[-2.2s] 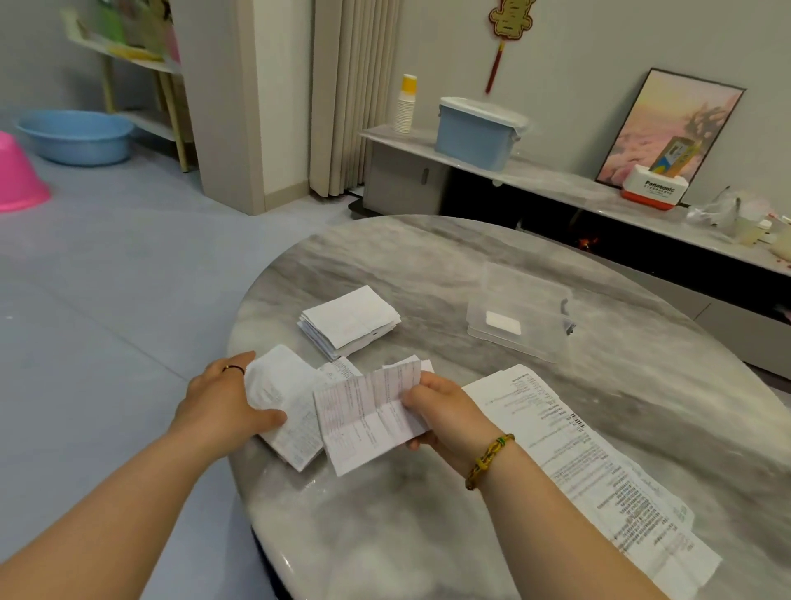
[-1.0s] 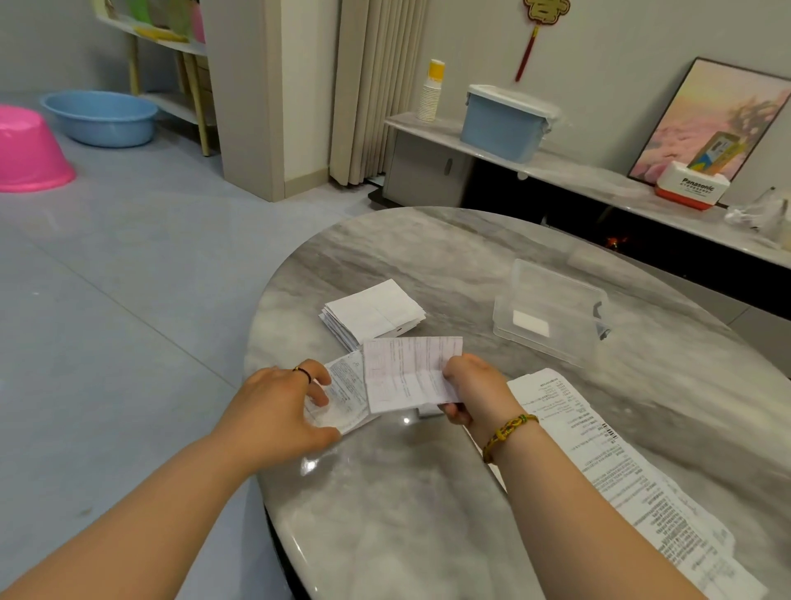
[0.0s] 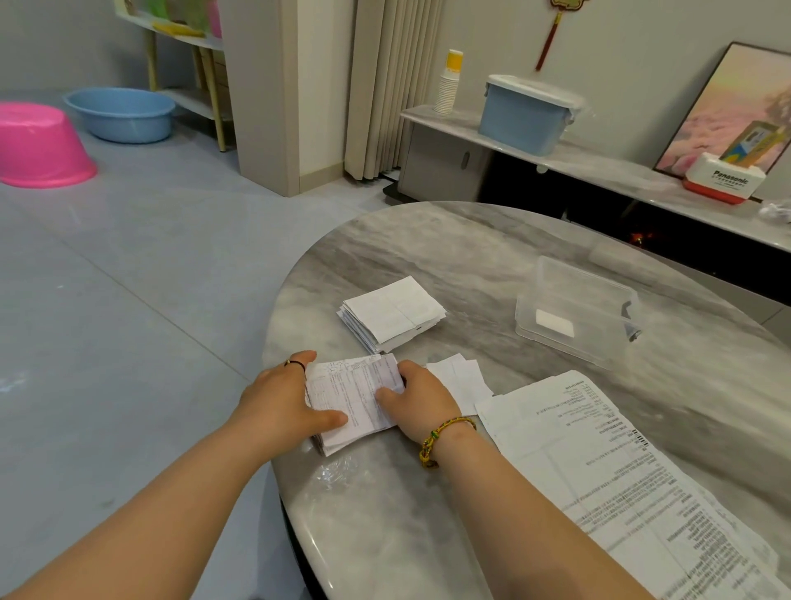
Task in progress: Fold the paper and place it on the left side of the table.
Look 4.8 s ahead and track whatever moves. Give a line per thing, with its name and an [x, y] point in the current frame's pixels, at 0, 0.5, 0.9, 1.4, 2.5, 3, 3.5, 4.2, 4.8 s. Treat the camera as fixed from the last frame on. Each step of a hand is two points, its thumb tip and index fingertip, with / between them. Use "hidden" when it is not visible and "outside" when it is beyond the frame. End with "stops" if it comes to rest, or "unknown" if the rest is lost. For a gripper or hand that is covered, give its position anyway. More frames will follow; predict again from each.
pinkish folded leaflet: [353, 398] [355, 404] [356, 398] [372, 410] [360, 392] [377, 388] [364, 395] stops
large leaflet with blue logo: [612, 489] [612, 489] [612, 489] [612, 489] [612, 489] [612, 489] [604, 515] [631, 538] [658, 510]
left hand: [347, 415]/[314, 344] [345, 422]/[313, 372] [334, 411]/[329, 392] [365, 402]/[372, 383] [345, 394]/[330, 351] [360, 347]/[365, 327] [513, 468]/[526, 434] [556, 515]/[549, 460] [554, 445]/[567, 451]
right hand: [377, 384]/[376, 381] [368, 383]/[390, 359] [367, 384]/[397, 328] [394, 395]/[383, 366] [367, 417]/[357, 417] [441, 368]/[430, 351] [650, 492]/[674, 460] [669, 496]/[660, 495] [722, 471]/[720, 476]

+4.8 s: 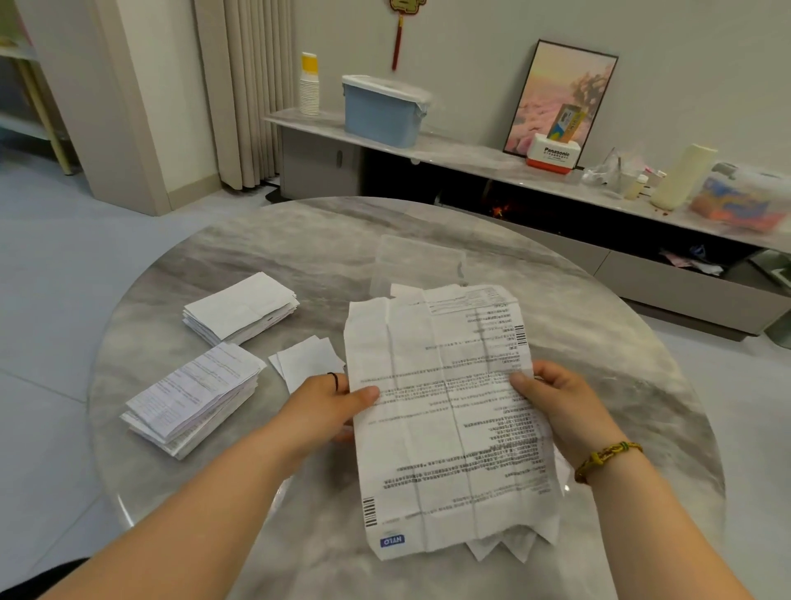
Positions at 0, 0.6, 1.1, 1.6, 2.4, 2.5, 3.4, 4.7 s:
large leaflet with blue logo: [447, 418] [425, 383] [428, 430] [404, 367] [405, 381] [407, 377] [385, 364] [407, 411]
left hand: [376, 390]/[386, 392] [347, 362]/[374, 362] [353, 366]/[340, 359] [339, 342]/[322, 335] [352, 370]/[373, 372] [350, 369]/[374, 375] [340, 351]/[323, 338] [357, 399]/[376, 402]
right hand: [502, 377]/[498, 381] [486, 372]/[477, 364] [486, 361]/[477, 357] [484, 381]/[447, 351] [436, 396]/[430, 389] [461, 406]/[430, 381] [400, 386]/[401, 373] [426, 384]/[411, 376]

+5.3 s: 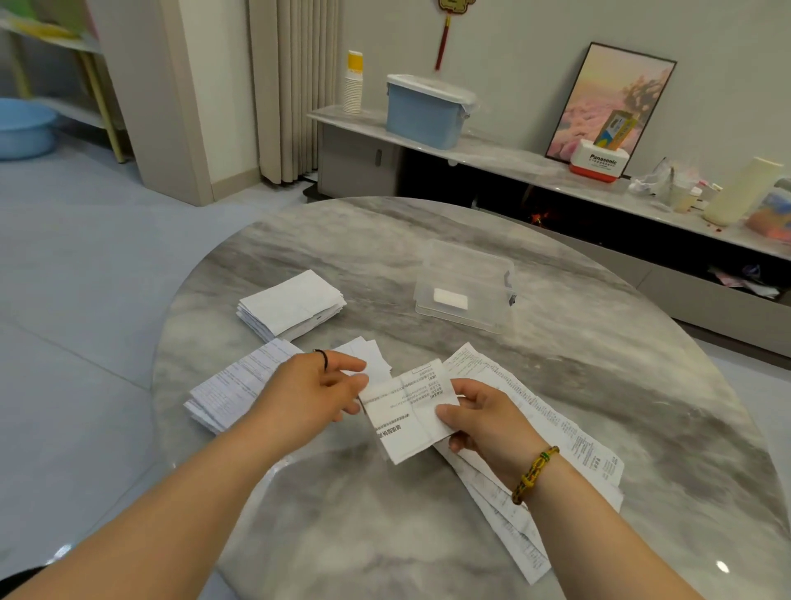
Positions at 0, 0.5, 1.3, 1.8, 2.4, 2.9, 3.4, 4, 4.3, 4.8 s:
large leaflet with blue logo: [410, 409] [255, 373] [260, 384] [254, 380] [267, 379] [273, 386] [274, 383] [267, 385] stops
small white leaflet: hidden [466, 411] [466, 411] [466, 411] [466, 411] [466, 411] [479, 406] [488, 409] [499, 425] [478, 413]
left hand: [365, 373]/[371, 366] [217, 342]/[207, 332] [249, 380]/[232, 345] [232, 341]/[234, 340] [258, 387]/[249, 341] [270, 402]/[248, 350] [270, 365]/[253, 322] [248, 331]/[256, 313] [278, 320]/[297, 306] [425, 392]/[443, 397]
right hand: [432, 410]/[421, 394] [288, 356]/[272, 343] [282, 355]/[290, 331] [322, 332]/[319, 324] [425, 360]/[418, 356] [469, 397]/[468, 386] [493, 413]/[508, 390] [492, 421]/[519, 387] [524, 400]/[520, 408] [476, 412]/[466, 404]

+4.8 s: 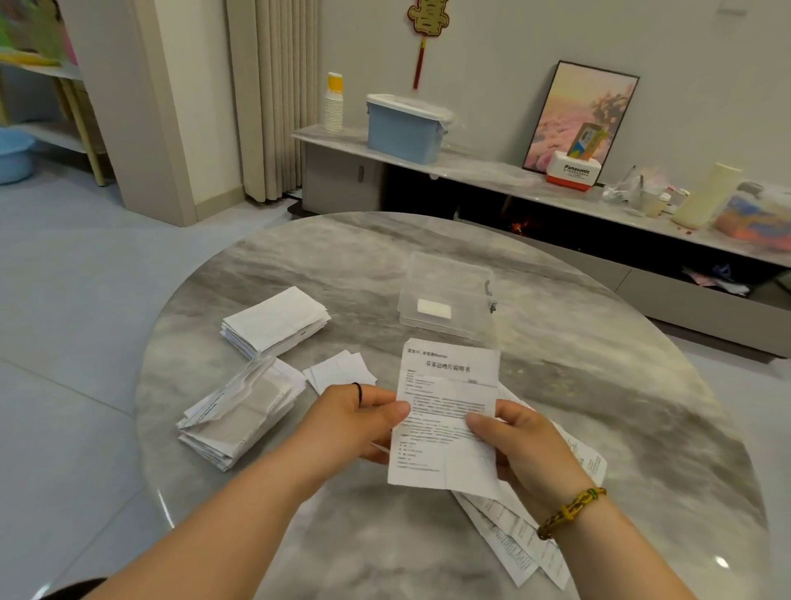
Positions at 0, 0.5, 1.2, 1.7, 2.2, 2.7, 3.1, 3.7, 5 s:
large leaflet with blue logo: [241, 402] [241, 402] [241, 402] [241, 402] [241, 402] [236, 410] [224, 427] stops
small white leaflet: [446, 417] [474, 396] [445, 403] [441, 412] [383, 426] [252, 370] [202, 394] [201, 395] [242, 389]
left hand: [407, 402]/[425, 405] [414, 399]/[434, 394] [398, 393]/[396, 378] [394, 380]/[402, 372] [235, 367]/[215, 337] [243, 420]/[229, 373] [204, 405]/[228, 376] [230, 441]/[228, 361] [278, 411]/[246, 350]
right hand: [459, 419]/[449, 411] [468, 412]/[461, 408] [461, 406]/[448, 407] [462, 417]/[455, 418] [435, 423]/[427, 424] [333, 375]/[323, 374] [289, 387]/[279, 384] [275, 385]/[272, 381] [422, 387]/[416, 391]

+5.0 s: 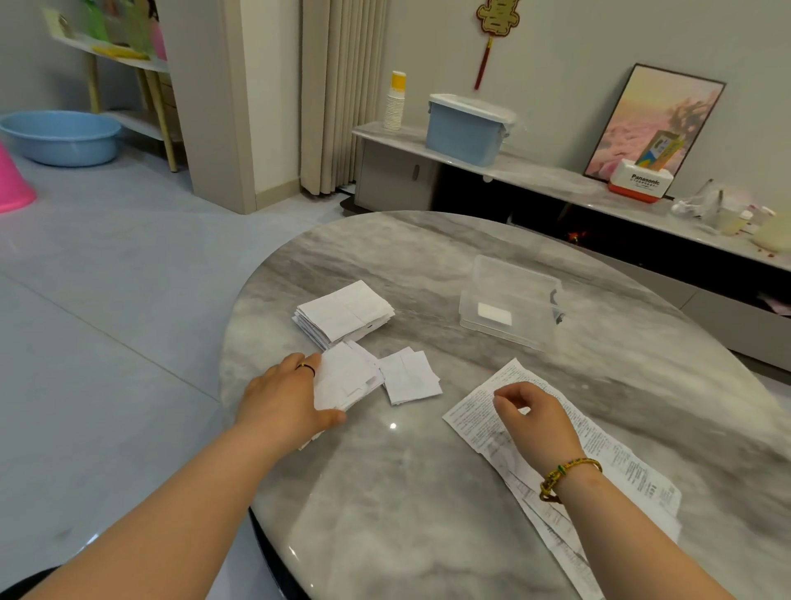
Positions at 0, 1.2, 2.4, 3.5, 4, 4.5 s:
long narrow leaflet with blank back: [618, 495] [583, 513] [539, 401] [506, 410] [459, 369] [373, 296]
left hand: [351, 400]/[322, 338] [458, 422]/[463, 393] [482, 385]/[503, 384] [469, 373]/[472, 360] [328, 331]/[335, 327] [327, 373]/[338, 354]
right hand: [492, 393]/[486, 396] [556, 451]/[578, 459] [543, 407]/[540, 410] [525, 412]/[525, 425] [489, 369]/[479, 370] [406, 296]/[392, 292]

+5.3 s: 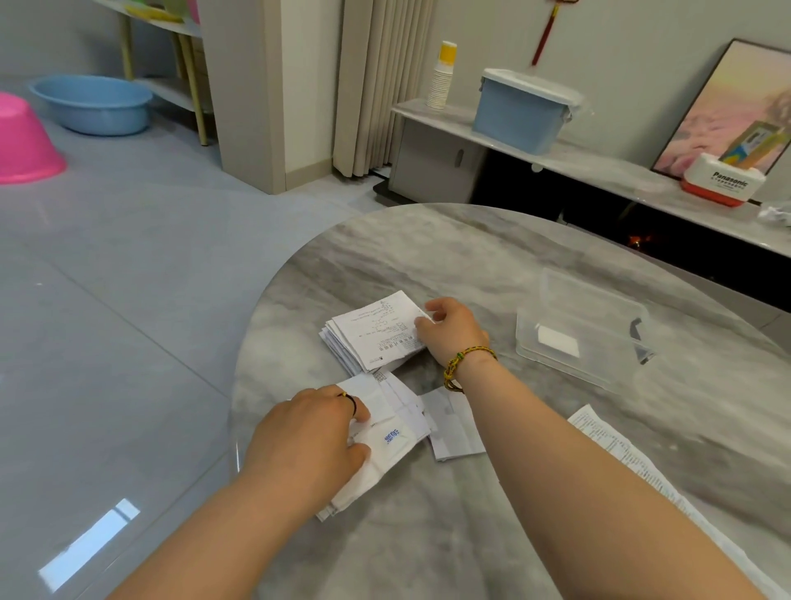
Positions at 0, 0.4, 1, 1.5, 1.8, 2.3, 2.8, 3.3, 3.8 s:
densely printed two-column leaflet: [630, 460] [630, 460] [665, 579] [679, 591] [684, 595] outside outside outside outside
left hand: [377, 412]/[385, 378] [380, 405]/[383, 370] [532, 511]/[535, 474] [591, 542]/[566, 480] [584, 534]/[563, 478] [562, 495]/[541, 478] [566, 491]/[532, 453] [586, 518]/[564, 513] [559, 485]/[580, 481]
right hand: [418, 315]/[422, 303] [477, 334]/[471, 326] [660, 534]/[677, 494] [665, 521]/[683, 486] [678, 510]/[692, 499] [660, 527]/[688, 507] [717, 547]/[718, 568] [772, 549]/[775, 560] [751, 524]/[755, 547]

